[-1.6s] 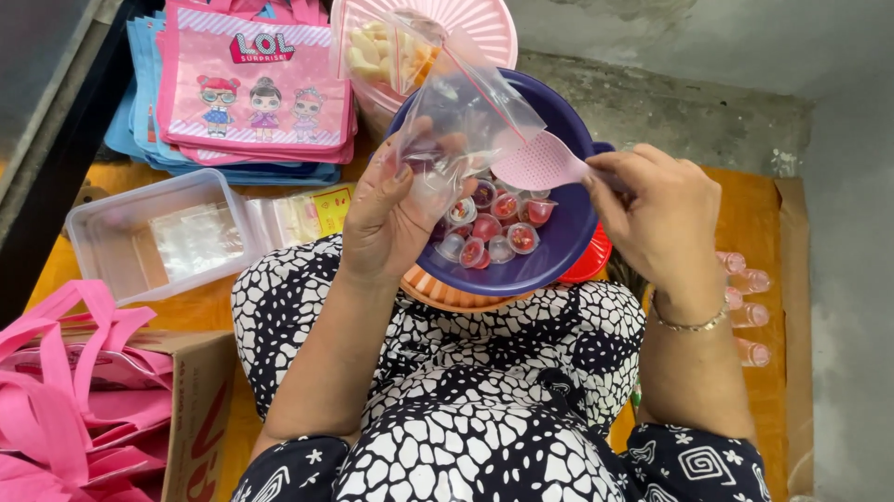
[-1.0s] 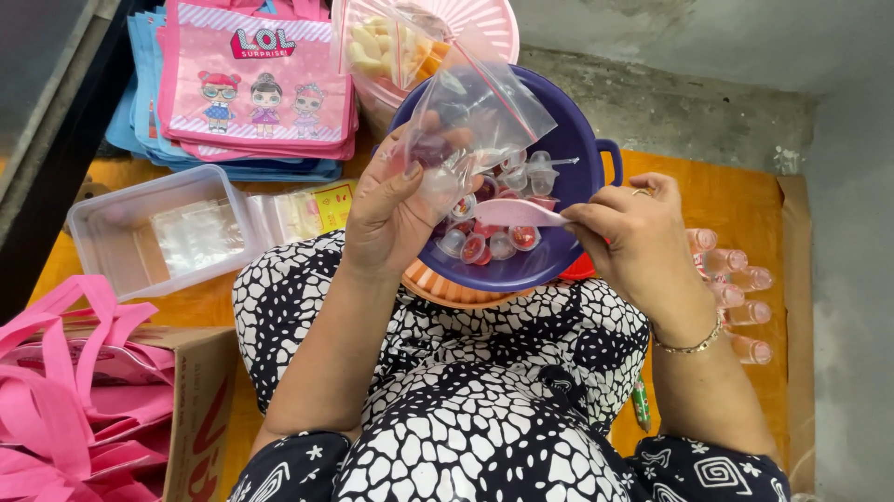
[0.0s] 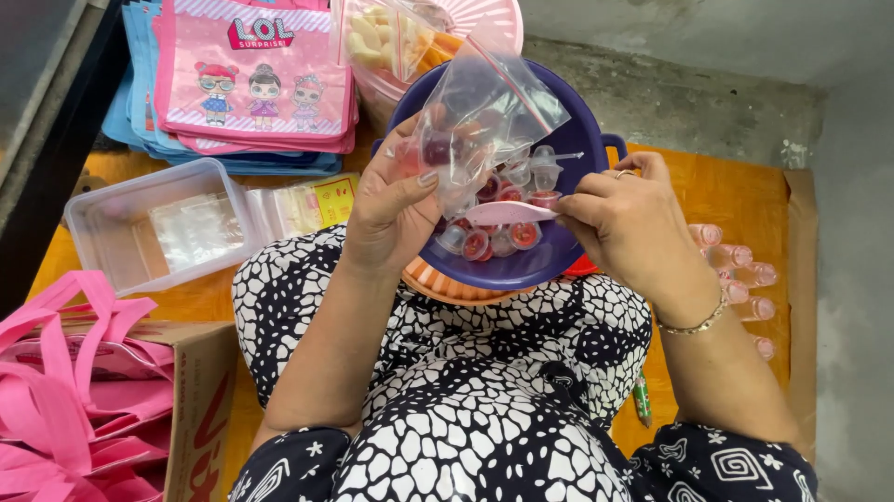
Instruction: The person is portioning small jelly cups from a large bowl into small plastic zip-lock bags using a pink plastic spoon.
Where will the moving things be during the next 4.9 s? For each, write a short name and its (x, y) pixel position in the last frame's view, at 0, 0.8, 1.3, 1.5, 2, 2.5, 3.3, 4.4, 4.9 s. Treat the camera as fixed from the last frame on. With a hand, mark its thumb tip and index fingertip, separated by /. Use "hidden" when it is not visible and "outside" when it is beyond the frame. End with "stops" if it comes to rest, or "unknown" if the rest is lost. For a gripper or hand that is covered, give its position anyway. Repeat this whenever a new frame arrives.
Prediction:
pink plastic spoon: (524, 213) (520, 235) (519, 235) (519, 232) (519, 223) (608, 189) (606, 162) (593, 161) (584, 173)
clear zip-lock bag: (482, 120) (481, 124) (482, 121) (479, 123) (462, 123) (478, 135) (480, 158) stops
red jelly cup: (476, 245) (489, 254) (478, 255) (466, 238) (488, 224) (592, 191) (590, 163) (572, 162) (553, 184)
left hand: (436, 181)/(438, 107) (433, 181)/(433, 116) (435, 172)/(438, 108) (433, 175)/(435, 111) (416, 167)/(425, 106) (442, 173)/(432, 110) (459, 162)/(454, 120) (469, 166)/(455, 126) (472, 165)/(460, 125)
right hand: (555, 210)/(555, 212) (553, 238)/(551, 231) (557, 233)/(545, 228) (552, 224)/(540, 219) (550, 215)/(541, 212) (667, 196)/(649, 187) (669, 164)/(652, 156) (648, 160)/(636, 156) (631, 171)/(619, 168)

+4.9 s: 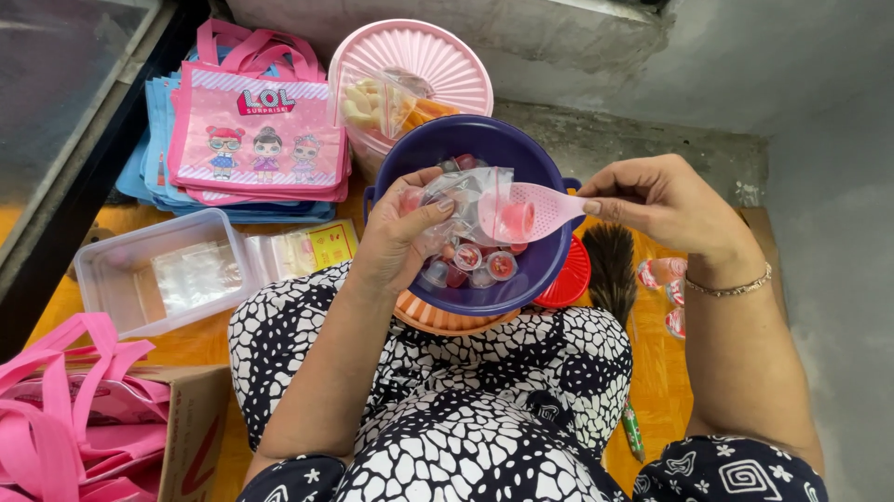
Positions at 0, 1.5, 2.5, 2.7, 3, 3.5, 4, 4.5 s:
pink plastic spoon: (545, 211) (510, 216) (522, 220) (513, 219) (501, 205) (419, 198) (457, 176) (454, 194)
clear zip-lock bag: (461, 205) (453, 225) (456, 233) (448, 233) (437, 234) (429, 229) (458, 225) (468, 229)
red jelly cup: (515, 218) (480, 215) (453, 232) (448, 235) (440, 240) (431, 235) (466, 249) hidden
left hand: (450, 206)/(439, 175) (484, 219)/(464, 204) (444, 232)/(462, 208) (431, 231)/(450, 196) (412, 217)/(424, 188) (397, 216)/(393, 198) (441, 224)/(435, 182) (455, 231)/(417, 177)
right hand: (583, 207)/(574, 205) (541, 218)/(535, 211) (556, 232)/(557, 221) (548, 237)/(551, 220) (527, 236)/(540, 205) (436, 233)/(428, 235) (459, 221)/(469, 223) (468, 236)/(479, 236)

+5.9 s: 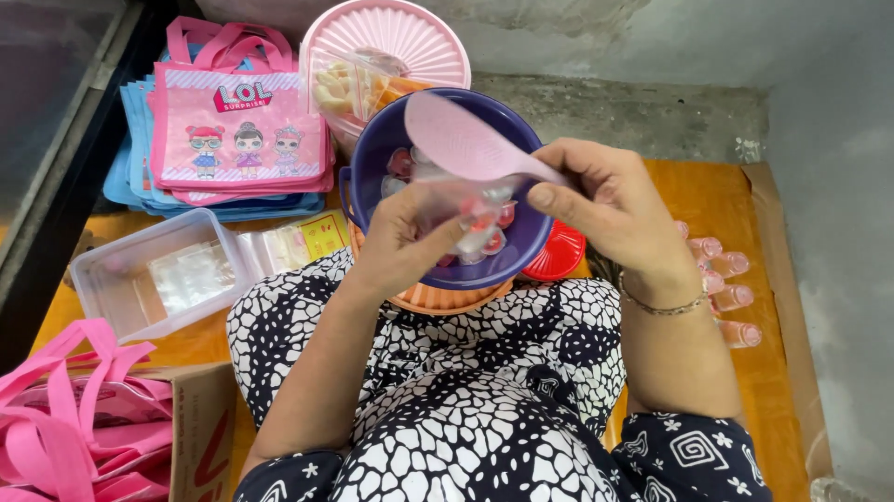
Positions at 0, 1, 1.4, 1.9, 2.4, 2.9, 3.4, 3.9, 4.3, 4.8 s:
pink plastic spoon: (492, 149) (559, 257) (551, 263) stops
clear zip-lock bag: (464, 213) (415, 179) (425, 190) (457, 228) (434, 218) (419, 234) (428, 226) (439, 224) (438, 226) (441, 233)
purple bowl of jelly cups: (451, 190) (451, 190) (451, 190) (451, 190) (451, 190) (510, 138) (618, 136) (545, 144) (514, 141) (514, 141)
red jelly cup: (479, 216) (436, 200) (444, 210) (462, 239) (447, 226) (451, 252) (447, 236) (454, 232) (451, 236) (450, 248)
left hand: (478, 226)/(484, 202) (432, 188)/(436, 180) (440, 198)/(440, 186) (465, 232)/(467, 214) (448, 222)/(449, 196) (445, 239)/(448, 216) (445, 232)/(447, 213) (453, 224)/(453, 205) (449, 230)/(452, 216) (444, 236)/(450, 226)
right hand: (520, 196)/(515, 196) (559, 279)/(569, 255) (533, 287)/(566, 257) (518, 249)/(535, 196) (531, 203)/(562, 184) (568, 209)/(570, 210) (648, 185)/(654, 189) (578, 181)/(581, 186) (575, 169)/(595, 167) (451, 231)/(449, 219)

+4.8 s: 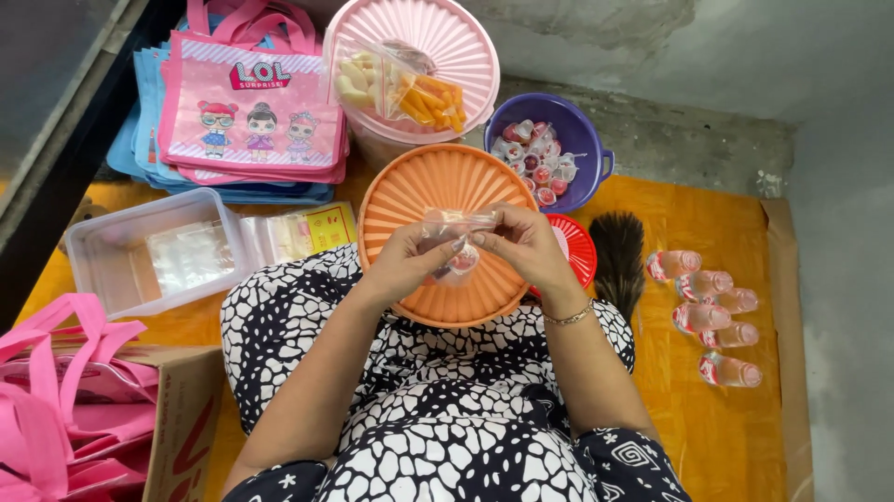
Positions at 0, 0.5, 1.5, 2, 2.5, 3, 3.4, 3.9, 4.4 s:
clear zip-lock bag: (457, 241) (452, 252) (458, 265) stops
left hand: (460, 245)/(467, 235) (456, 240)/(456, 228) (462, 257)/(457, 248) (447, 250)/(446, 244) (459, 260)/(456, 244) (459, 260)/(457, 248) (447, 244)/(449, 238) (467, 252)/(464, 246) (464, 249)/(463, 246)
right hand: (467, 241)/(466, 227) (479, 239)/(481, 229) (472, 256)/(474, 250) (472, 249)/(473, 246) (459, 251)/(462, 248) (459, 251)/(463, 249) (480, 248)/(483, 248) (471, 264)/(478, 246) (467, 257)/(472, 248)

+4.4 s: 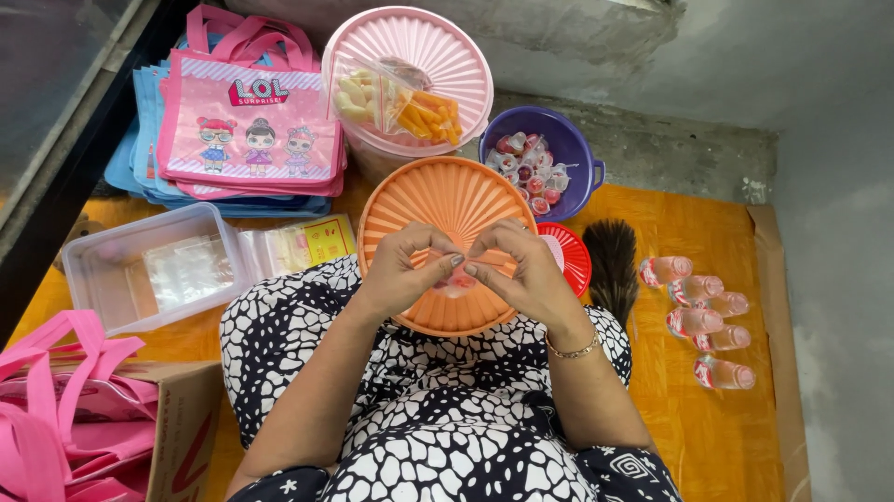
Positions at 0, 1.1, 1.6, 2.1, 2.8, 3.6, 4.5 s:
clear zip-lock bag: (457, 273) (459, 263) (454, 262) (455, 259) (450, 251) (401, 226) (439, 253)
red jelly cup: (464, 279) (467, 271) (467, 269) (466, 267) (462, 262) (412, 222) (452, 258)
left hand: (462, 260)/(461, 257) (442, 245)/(443, 240) (461, 243)/(459, 230) (449, 236)/(445, 238) (448, 224)/(447, 210) (394, 200)/(387, 202) (434, 222)/(435, 216)
right hand: (465, 267)/(470, 259) (488, 259)/(491, 255) (455, 245)/(462, 245) (465, 245)/(483, 249) (474, 237)/(476, 240) (524, 213)/(528, 221) (453, 225)/(454, 221)

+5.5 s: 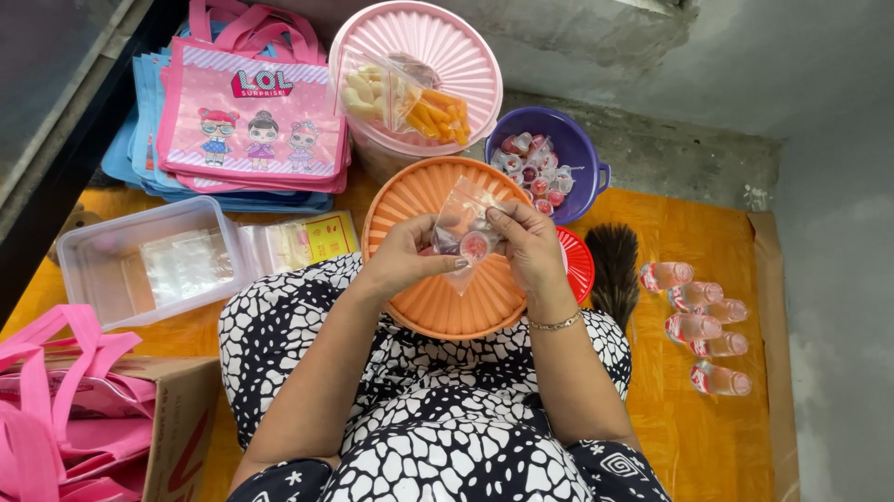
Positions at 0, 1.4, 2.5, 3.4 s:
clear zip-lock bag: (465, 231) (510, 89) (453, 94) (453, 94)
red jelly cup: (475, 247) (493, 87) hidden hidden
left hand: (465, 268)/(459, 221) (371, 192)/(369, 178) (300, 169)/(267, 182) (278, 150)/(261, 174)
right hand: (490, 212)/(488, 210) (525, 94)/(528, 96) (390, 138)/(389, 134) (382, 178)/(380, 176)

